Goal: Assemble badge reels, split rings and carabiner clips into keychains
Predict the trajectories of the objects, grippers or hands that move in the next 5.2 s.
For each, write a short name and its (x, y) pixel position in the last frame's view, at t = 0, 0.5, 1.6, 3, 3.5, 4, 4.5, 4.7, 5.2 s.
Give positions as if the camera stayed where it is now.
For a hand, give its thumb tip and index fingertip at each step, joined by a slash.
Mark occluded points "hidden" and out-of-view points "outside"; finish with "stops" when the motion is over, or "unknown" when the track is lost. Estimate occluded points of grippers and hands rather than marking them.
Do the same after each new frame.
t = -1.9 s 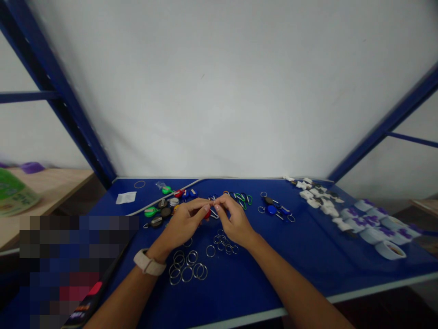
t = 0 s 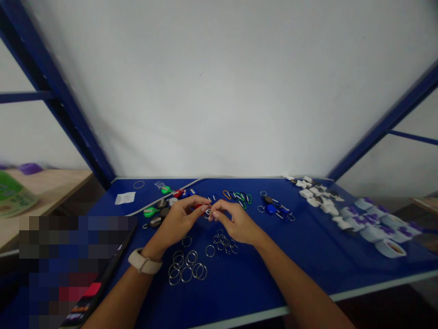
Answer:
metal split ring: (208, 213) (208, 218) (207, 225) (209, 211) stops
left hand: (209, 206)/(212, 204) (209, 212)/(211, 215) (208, 218)/(212, 221) (207, 208)/(211, 208) (208, 206)/(207, 210) (208, 210)/(207, 213) (208, 210)/(208, 214) (206, 208)/(206, 210) (206, 206)/(206, 208)
right hand: (214, 212)/(210, 217) (214, 215)/(212, 222) (210, 222)/(210, 227) (209, 210)/(209, 214) (210, 212)/(208, 214) (209, 212)/(210, 219) (209, 211)/(211, 214) (210, 211)/(211, 215) (209, 215)/(209, 220)

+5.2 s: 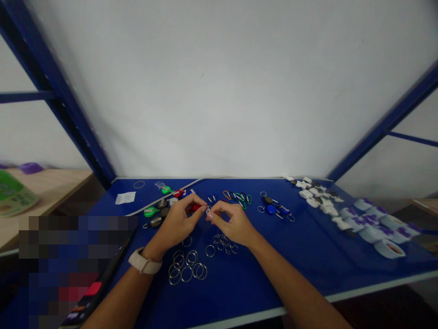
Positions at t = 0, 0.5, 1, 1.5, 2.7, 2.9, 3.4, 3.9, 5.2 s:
red badge reel with carabiner: (196, 207) (195, 208) (196, 209) (200, 209) (198, 211) (198, 211) (198, 212) (198, 211) (215, 205)
metal split ring: (209, 211) (208, 211) (209, 211) (216, 204) (212, 208) (212, 208) (213, 208) (213, 209) (227, 195)
left hand: (206, 207)/(206, 208) (206, 207)/(206, 209) (207, 209)/(208, 211) (209, 210)/(209, 211) (207, 211)/(208, 215) (207, 211)/(208, 215) (207, 212)/(208, 215) (208, 212)/(210, 213) (208, 215)/(211, 206)
right hand: (209, 215)/(209, 220) (212, 211)/(209, 216) (212, 211)/(210, 216) (221, 203)/(219, 204) (215, 210)/(214, 213) (216, 209)/(214, 212) (215, 209)/(214, 213) (215, 210)/(213, 213) (225, 195)/(228, 199)

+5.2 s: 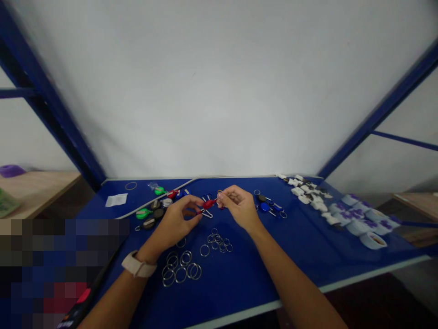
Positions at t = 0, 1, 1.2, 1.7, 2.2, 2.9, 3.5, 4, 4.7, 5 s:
red badge reel with carabiner: (208, 205) (267, 203) stops
metal split ring: (220, 195) (267, 191) (267, 189) hidden hidden hidden hidden hidden hidden hidden
silver badge reel: (167, 202) (167, 202) (167, 202) (167, 202) (167, 202) (167, 202) (167, 202) (167, 202) (167, 202) (175, 194)
metal split ring: (181, 242) (181, 242) (181, 242) (181, 242) (181, 242) (181, 242) (189, 231) stops
left hand: (202, 215)/(204, 205) (196, 204)/(198, 202) (194, 202)/(194, 200) (186, 201)/(188, 198) (186, 205)/(191, 201) (181, 239)/(184, 238) (188, 224)/(189, 227) (164, 201)/(163, 197) (170, 204)/(165, 199) (183, 197)/(173, 191)
right hand: (218, 194)/(221, 198) (267, 189)/(266, 194) (266, 186)/(264, 191) (213, 207)/(213, 210) (206, 218)/(207, 217) (208, 218)/(210, 219) (208, 217)/(210, 218) (209, 217)/(210, 218) (209, 217)/(209, 216) (213, 220)/(212, 222)

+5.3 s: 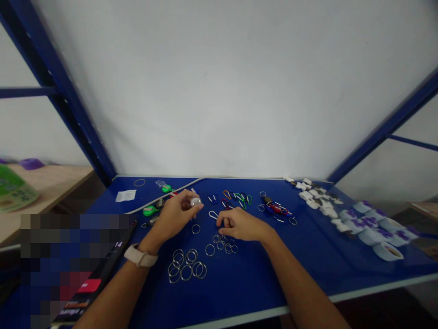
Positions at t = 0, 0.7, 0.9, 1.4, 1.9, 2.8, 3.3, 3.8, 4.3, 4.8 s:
silver badge reel: (195, 202) (199, 207) (203, 210) (205, 213) (207, 215) (207, 216) (192, 199) (197, 204) (198, 207) (198, 209)
left hand: (204, 205)/(198, 199) (204, 216)/(207, 199) (210, 223)/(214, 203) (216, 221)/(221, 213) (216, 219)/(221, 217) (214, 223)/(221, 213) (198, 199)/(199, 191) (202, 202)/(197, 202) (208, 208)/(206, 209) (209, 208)/(207, 209)
right hand: (221, 232)/(219, 229) (221, 223)/(220, 225) (215, 216)/(215, 219) (212, 214)/(212, 217) (213, 216)/(213, 218) (219, 206)/(219, 210) (214, 216)/(216, 215) (215, 209)/(214, 212) (210, 211)/(206, 212) (212, 216)/(210, 216)

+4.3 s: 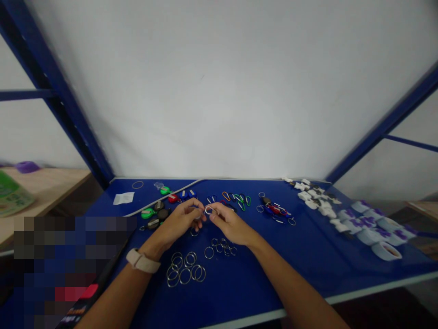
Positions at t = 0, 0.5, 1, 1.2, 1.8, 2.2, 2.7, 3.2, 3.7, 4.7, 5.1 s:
silver carabiner clip: (211, 211) (212, 214) (210, 219) (209, 218) (209, 213) (211, 209) (211, 209) (214, 202) (215, 206) hidden hidden
metal split ring: (194, 231) (194, 231) (194, 231) (194, 231) (194, 231) (194, 231) (194, 231) (194, 231) (198, 229) (206, 225) (209, 218)
left hand: (207, 211)/(204, 211) (207, 210)/(205, 212) (207, 216)/(204, 223) (206, 214)/(203, 221) (207, 213)/(208, 215) (204, 214)/(212, 205) (207, 215)/(214, 202) (203, 209)/(208, 199) (212, 217)/(215, 204) (200, 215)/(201, 208) (199, 214)/(204, 212)
right hand: (209, 214)/(204, 214) (211, 219)/(209, 218) (208, 224)/(208, 225) (207, 223)/(207, 224) (209, 219)/(211, 219) (212, 213)/(212, 216) (211, 211)/(211, 218) (218, 200)/(220, 208) (216, 199)/(217, 210) (208, 224)/(207, 227) (213, 214)/(212, 219)

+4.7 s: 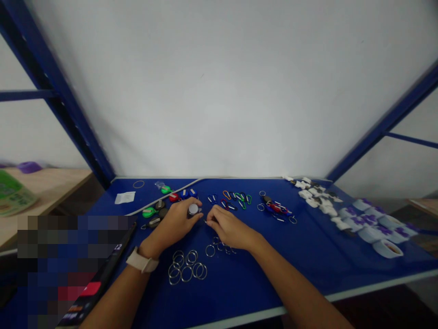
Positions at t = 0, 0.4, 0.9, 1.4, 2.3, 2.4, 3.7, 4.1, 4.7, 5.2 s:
metal split ring: (207, 223) (210, 217) (209, 215) (210, 215) (212, 221) (212, 220) (206, 214) stops
left hand: (201, 213)/(202, 207) (200, 212)/(205, 210) (206, 210)/(207, 214) (209, 214)/(212, 218) (203, 211)/(206, 214) (204, 213)/(206, 215) (207, 206)/(206, 210) (207, 206)/(207, 210) (207, 209)/(209, 212) (205, 211)/(207, 215)
right hand: (209, 222)/(208, 225) (214, 212)/(213, 217) (214, 211)/(214, 215) (211, 212)/(213, 219) (211, 224)/(212, 220) (210, 222)/(211, 221) (209, 214)/(205, 217) (211, 215)/(205, 220) (212, 214)/(210, 220) (215, 214)/(211, 221)

